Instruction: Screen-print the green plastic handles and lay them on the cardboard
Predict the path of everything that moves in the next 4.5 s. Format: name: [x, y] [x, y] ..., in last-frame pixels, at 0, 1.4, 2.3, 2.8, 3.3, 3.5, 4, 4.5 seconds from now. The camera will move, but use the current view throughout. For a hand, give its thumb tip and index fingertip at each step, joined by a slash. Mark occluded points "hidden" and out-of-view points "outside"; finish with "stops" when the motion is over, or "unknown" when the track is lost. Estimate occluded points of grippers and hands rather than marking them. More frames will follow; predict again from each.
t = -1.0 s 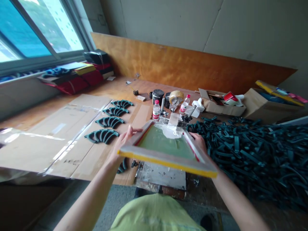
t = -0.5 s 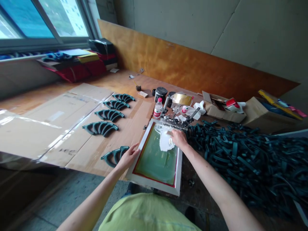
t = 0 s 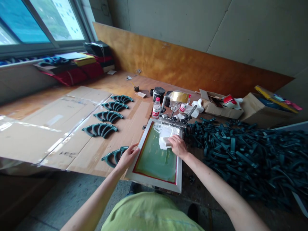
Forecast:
screen-printing frame with green mesh: [158, 156] [163, 112] [163, 112] [177, 111] [163, 148] [159, 155] stops
small ink squeegee: [167, 141] hidden hidden hidden [172, 122] [172, 122] [169, 140] [171, 145]
green plastic handle: hidden [116, 155] [108, 160] stops
left hand: [140, 148]/[139, 145] [113, 158]/[117, 163] [120, 138]/[119, 147] [136, 98]/[141, 108] [135, 130]/[140, 134] [139, 150]/[138, 144] [139, 151]/[138, 147] [138, 151]/[137, 147]
right hand: [173, 142]/[169, 142] [188, 140]/[186, 139] [174, 141]/[176, 143] [163, 149]/[163, 139] [182, 140]/[179, 135] [181, 130]/[183, 122] [172, 143]/[169, 143] [172, 146]/[168, 146]

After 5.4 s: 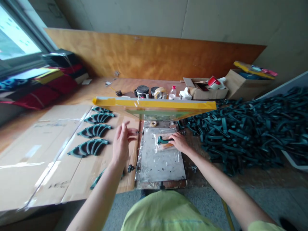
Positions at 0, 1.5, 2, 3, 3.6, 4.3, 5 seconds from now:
screen-printing frame with green mesh: [155, 109] [155, 109] [155, 109] [155, 109] [155, 109] [156, 136] [157, 155]
small ink squeegee: hidden hidden hidden hidden hidden [163, 116] [164, 139]
nested bunch of green plastic handles: [102, 178] [102, 178] [104, 173] [94, 171] [77, 170] [81, 171] [81, 171]
green plastic handle: [95, 184] [95, 184] [85, 185] [75, 178] [60, 176] [63, 175] [63, 175]
green plastic handle: [163, 141] [90, 188] [89, 189] [76, 180] [56, 179] stops
green plastic handle: hidden [172, 138] [168, 140] [169, 140] [163, 141] hidden hidden
left hand: [126, 126]/[132, 125] [95, 182]/[98, 189] [124, 168]/[122, 173] [108, 176]/[100, 174] [99, 169]/[90, 166] unknown
right hand: [169, 142]/[169, 141] [176, 140]/[172, 138] [172, 143]/[168, 140] [172, 142]/[169, 139] [168, 142]/[163, 142] unknown

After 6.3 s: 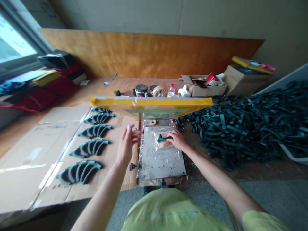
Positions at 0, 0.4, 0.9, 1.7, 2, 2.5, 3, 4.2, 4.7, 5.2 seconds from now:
screen-printing frame with green mesh: [154, 107] [154, 107] [154, 107] [158, 144] [158, 152] [158, 152] [158, 153] [143, 107] [143, 107] [159, 145]
small ink squeegee: [161, 114] [161, 114] [161, 114] [161, 114] [160, 121] [166, 138] [162, 127] hidden hidden [157, 119]
green plastic handle: [163, 139] [130, 147] [125, 156] stops
green plastic handle: hidden hidden [203, 126] hidden hidden hidden hidden [113, 165] [118, 161] [118, 161]
green plastic handle: hidden hidden hidden hidden hidden hidden hidden [207, 132] [167, 139] hidden
left hand: [132, 129]/[138, 129] [136, 147]/[136, 156] [129, 149]/[129, 149] [120, 135]/[129, 136] [137, 153]/[133, 147] [137, 153]/[136, 149] [136, 153]/[133, 148] [117, 163]/[118, 171] [120, 133]/[124, 137] [121, 137]/[130, 138]
right hand: [166, 142]/[166, 139] [194, 126]/[193, 120] [198, 127]/[198, 122] [178, 128]/[176, 123] [162, 124]/[159, 118] [170, 138]/[168, 141] [163, 132]/[159, 128] [206, 133]/[203, 133] [172, 140]/[169, 139] unknown

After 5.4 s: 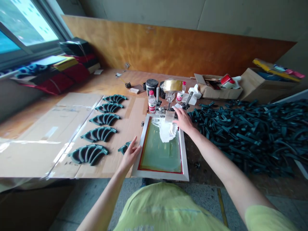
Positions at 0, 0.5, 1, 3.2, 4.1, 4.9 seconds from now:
screen-printing frame with green mesh: [162, 148] [162, 148] [162, 148] [156, 101] hidden [163, 148]
small ink squeegee: [169, 117] [170, 135] [168, 127] hidden [171, 116] [169, 130]
left hand: [141, 146]/[137, 138] [142, 146]/[139, 140] [142, 145]/[138, 139] [132, 125]/[134, 131] unknown
right hand: [176, 120]/[175, 111] [176, 136]/[172, 138] [171, 131]/[167, 126] [170, 139]/[168, 138] [176, 119]/[175, 110] [173, 133]/[171, 135]

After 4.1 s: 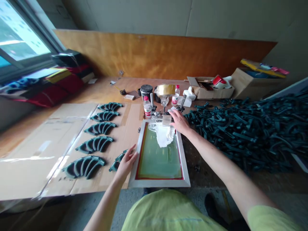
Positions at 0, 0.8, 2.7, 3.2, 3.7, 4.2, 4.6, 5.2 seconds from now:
screen-printing frame with green mesh: hidden [161, 154] [160, 108] [160, 108] [160, 143] [159, 154] [159, 154] [159, 137]
small ink squeegee: [167, 120] [166, 134] hidden hidden [167, 114] [166, 131] [167, 136] [167, 118]
green plastic handle: hidden hidden [210, 143] [164, 140] hidden hidden hidden hidden
right hand: [172, 122]/[170, 114] [170, 137]/[168, 139] [211, 146]/[207, 146] [167, 142]/[165, 143] [182, 128]/[179, 124] [169, 133]/[167, 133] [170, 138]/[168, 139] [172, 117]/[171, 107]

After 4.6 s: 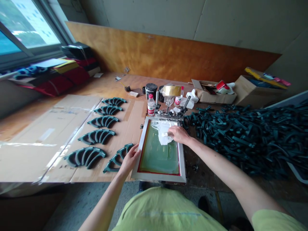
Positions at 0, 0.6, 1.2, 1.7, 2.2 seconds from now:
screen-printing frame with green mesh: [160, 150] [164, 132] [170, 103] stops
small ink squeegee: [168, 134] [170, 117] hidden hidden hidden
green plastic handle: hidden hidden [168, 138] [123, 157] [103, 183]
right hand: [171, 136]/[169, 137] [175, 116]/[175, 106] [172, 141]/[171, 138] [184, 135]/[181, 133] [201, 130]/[199, 129]

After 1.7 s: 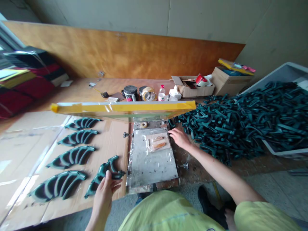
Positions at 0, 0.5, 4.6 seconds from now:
green plastic handle: [114, 165] [114, 165] [106, 177]
green plastic handle: [107, 168] [107, 168] [107, 175]
green plastic handle: [101, 173] [101, 173] [98, 181]
green plastic handle: [103, 176] [85, 212] [84, 196]
left hand: [110, 172]/[115, 176] [90, 203]/[99, 204] [118, 175]/[108, 176]
right hand: [170, 136]/[167, 134] [187, 126]/[186, 125] [191, 129]/[190, 129]

